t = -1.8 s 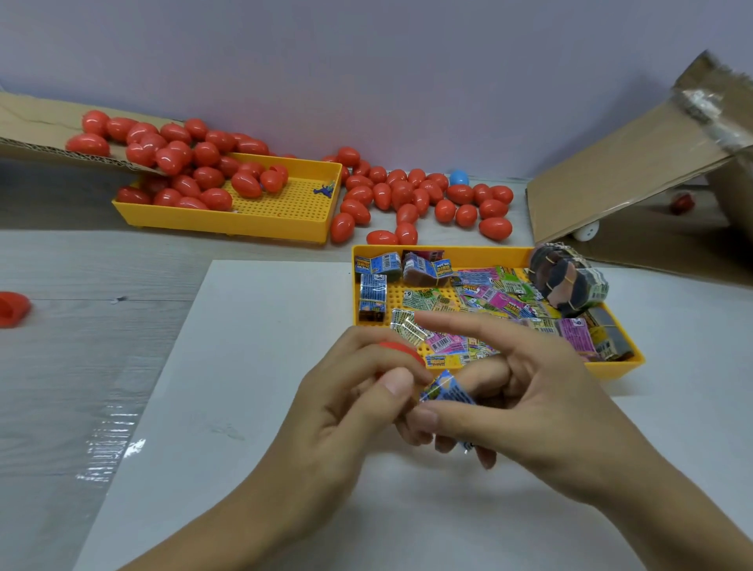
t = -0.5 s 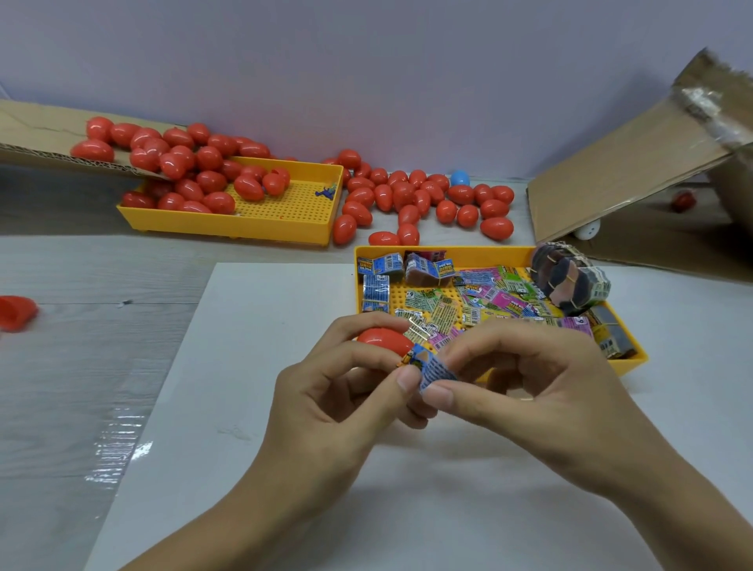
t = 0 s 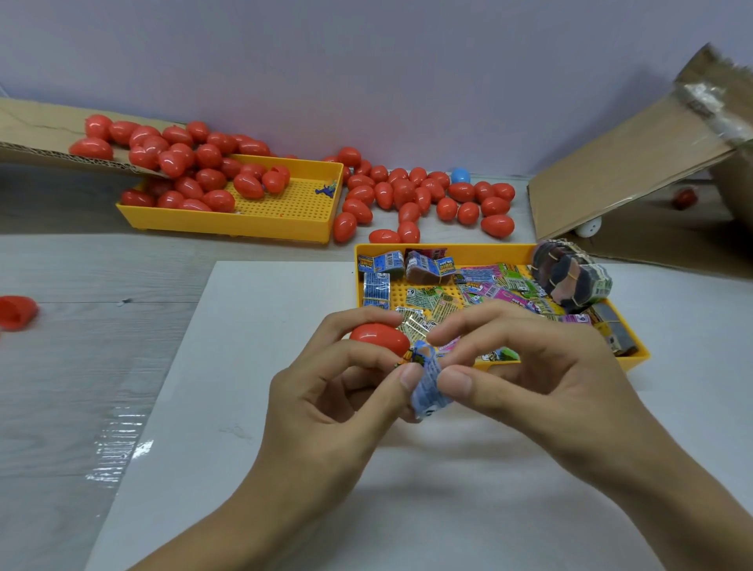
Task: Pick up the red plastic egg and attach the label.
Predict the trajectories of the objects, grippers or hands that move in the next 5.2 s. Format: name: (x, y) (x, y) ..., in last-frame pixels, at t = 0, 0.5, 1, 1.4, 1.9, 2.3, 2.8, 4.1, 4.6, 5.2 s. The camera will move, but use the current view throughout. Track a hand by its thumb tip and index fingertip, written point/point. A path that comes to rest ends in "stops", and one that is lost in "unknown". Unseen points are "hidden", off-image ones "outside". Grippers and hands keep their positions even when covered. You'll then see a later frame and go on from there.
red plastic egg: (380, 340) (384, 342) (386, 345) (390, 348) (397, 358) (403, 360) (399, 358) (400, 363) stops
blue printed sleeve label: (428, 379) (435, 379) (436, 374) (450, 364) (444, 355) (436, 357) (434, 351) (430, 356) (438, 369) (434, 361)
left hand: (419, 370)/(416, 375) (405, 368)/(421, 385) (406, 372)/(425, 377) (407, 375)/(429, 371) (415, 381)/(406, 331) (412, 380)/(411, 322) (410, 376)/(408, 331) (415, 383)/(412, 329) (417, 389)/(403, 312) (417, 384)/(396, 307)
right hand: (450, 384)/(445, 379) (441, 378)/(441, 381) (465, 372)/(453, 391) (466, 360)/(457, 379) (451, 374)/(450, 377) (443, 387)/(444, 382) (438, 387)/(447, 368) (425, 399)/(430, 376) (449, 360)/(437, 375) (458, 361)/(436, 368)

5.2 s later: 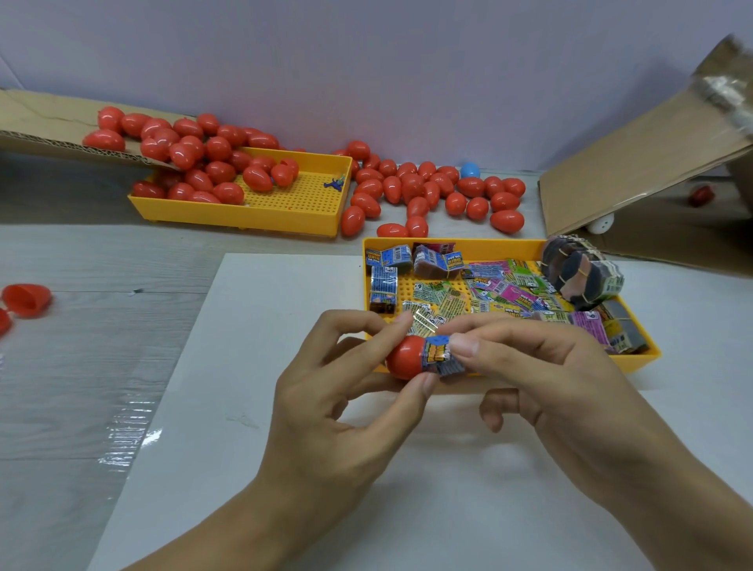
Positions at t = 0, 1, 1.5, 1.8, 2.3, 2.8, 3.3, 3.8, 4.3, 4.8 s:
blue printed sleeve label: (441, 354) (456, 367) (434, 349) (435, 350) (446, 350) (445, 348) (439, 351) (444, 367) (438, 356) (454, 368)
left hand: (424, 378)/(404, 300) (429, 385)/(422, 321) (425, 379)/(403, 330) (424, 377)/(402, 330) (435, 385)/(411, 336) (432, 376)/(406, 336) (432, 383)/(408, 339) (425, 390)/(412, 342) (416, 375)/(412, 330) (425, 380)/(414, 338)
right hand: (466, 354)/(444, 361) (458, 355)/(470, 352) (462, 360)/(443, 357) (456, 375)/(447, 367) (447, 362)/(470, 389) (456, 350)/(477, 407) (450, 359)/(435, 379) (456, 340)/(449, 376) (462, 343)/(430, 351) (456, 357)/(437, 350)

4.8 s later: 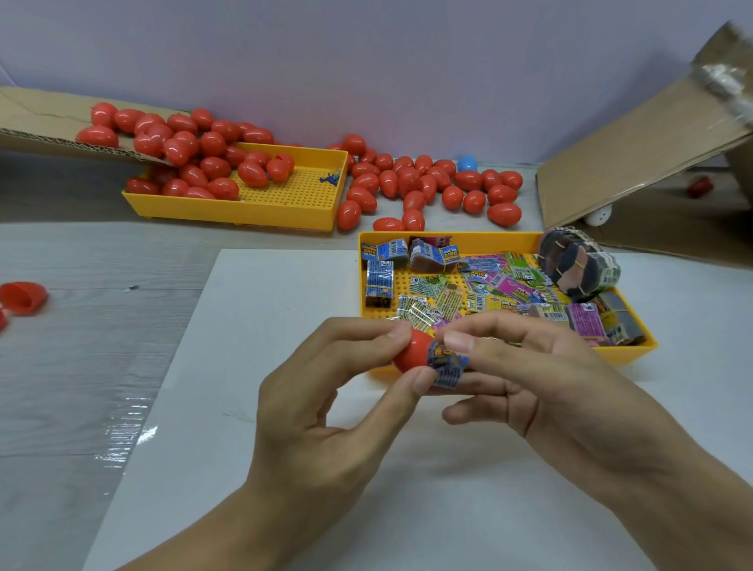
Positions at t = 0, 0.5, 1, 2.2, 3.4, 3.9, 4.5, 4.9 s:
red plastic egg: (415, 352) (431, 358) (432, 366) (407, 358) (426, 341) (492, 268) hidden hidden
blue printed sleeve label: (447, 360) (458, 369) (451, 375) (414, 357) (427, 340) (491, 265) hidden hidden
left hand: (419, 373)/(408, 331) (429, 377)/(423, 327) (430, 382)/(425, 332) (424, 379)/(418, 331) (408, 367)/(406, 317) (402, 369)/(398, 323) (452, 401)/(424, 344) (400, 347)/(409, 338)
right hand: (450, 349)/(431, 342) (442, 347)/(424, 338) (447, 354)/(424, 343) (445, 365)/(432, 363) (452, 353)/(433, 325) (488, 300)/(500, 253) outside (430, 323)/(413, 325)

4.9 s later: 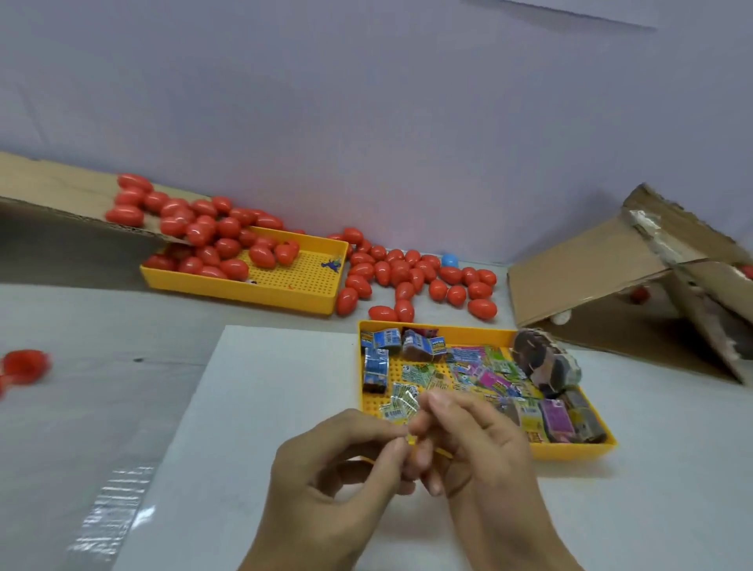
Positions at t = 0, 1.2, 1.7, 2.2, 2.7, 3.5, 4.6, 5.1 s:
red plastic egg: (262, 257) (348, 279) (421, 453) (423, 435) (420, 436) (412, 440) (406, 429) (370, 418)
left hand: (404, 444)/(413, 436) (365, 294)/(358, 251) (449, 486)/(428, 420) (408, 444)/(408, 421) (405, 449)/(408, 424) (399, 438)/(410, 423) (408, 450)/(405, 408) (371, 426)/(369, 393)
right hand: (431, 423)/(413, 422) (428, 416)/(416, 435) (440, 432)/(418, 445) (444, 423)/(419, 437) (447, 428)/(418, 426) (425, 466)/(413, 423) (426, 459)/(431, 426) (426, 463)/(427, 439)

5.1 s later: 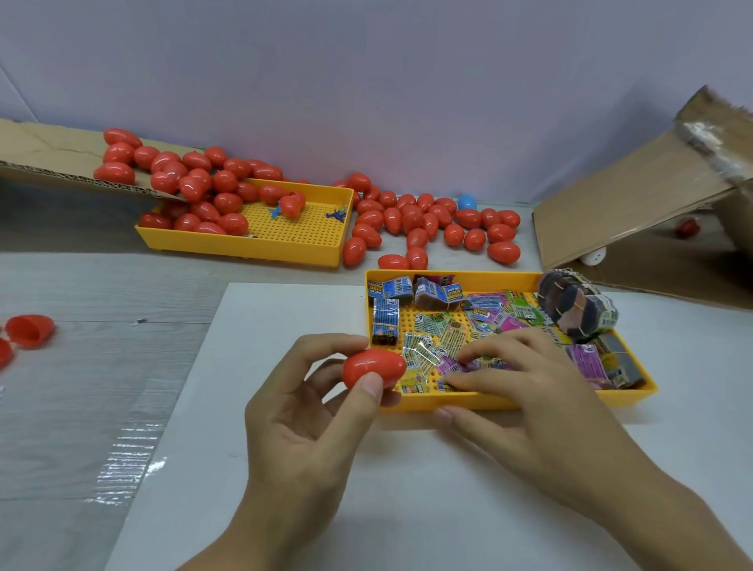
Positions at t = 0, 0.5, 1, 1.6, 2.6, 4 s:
red plastic egg: (374, 369) (382, 391) (401, 417) (375, 400) (375, 406) (399, 393)
yellow printed sleeve label: hidden hidden (464, 430) (448, 398) (430, 394) (437, 390)
left hand: (375, 377)/(372, 342) (393, 397)/(392, 364) (437, 414)/(450, 416) (414, 396)/(419, 406) (417, 402)/(417, 399) (419, 415)/(417, 348)
right hand: (442, 414)/(443, 389) (465, 388)/(475, 357) (421, 462)/(422, 343) (436, 435)/(439, 360) (443, 424)/(448, 398) (436, 444)/(442, 430)

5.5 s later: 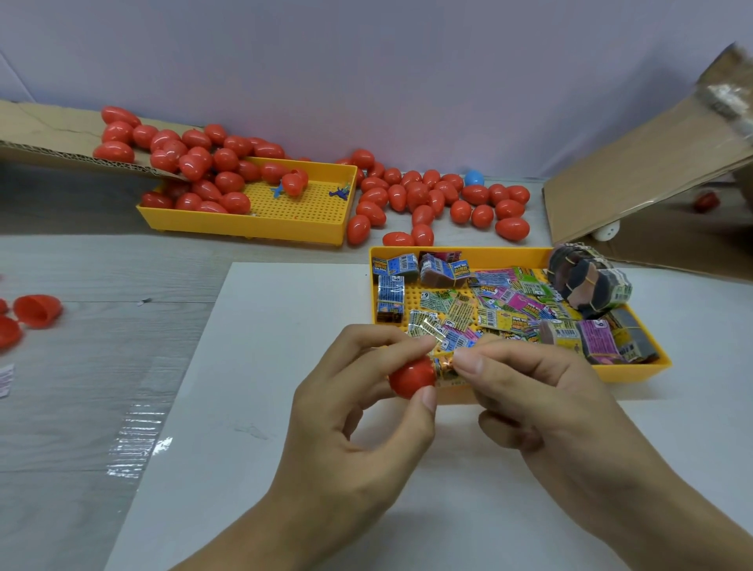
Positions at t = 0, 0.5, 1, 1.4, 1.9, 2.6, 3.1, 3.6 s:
red plastic egg: (414, 376) (413, 371) (410, 364) (425, 373) (441, 386) (446, 387) (445, 386) (445, 395)
yellow printed sleeve label: (447, 370) (446, 362) (445, 364) (460, 379) (476, 392) (470, 394) (469, 392) (464, 401)
left hand: (426, 390)/(437, 341) (430, 387)/(421, 310) (425, 383)/(412, 333) (438, 389)/(423, 339) (451, 404)/(432, 349) (449, 409)/(443, 350) (453, 413)/(437, 345) (463, 421)/(446, 348)
right hand: (437, 399)/(448, 395) (450, 386)/(437, 392) (475, 342)/(438, 366) (454, 364)/(466, 377) (472, 361)/(465, 375) (464, 385)/(488, 375) (459, 380)/(485, 375) (458, 390)/(476, 370)

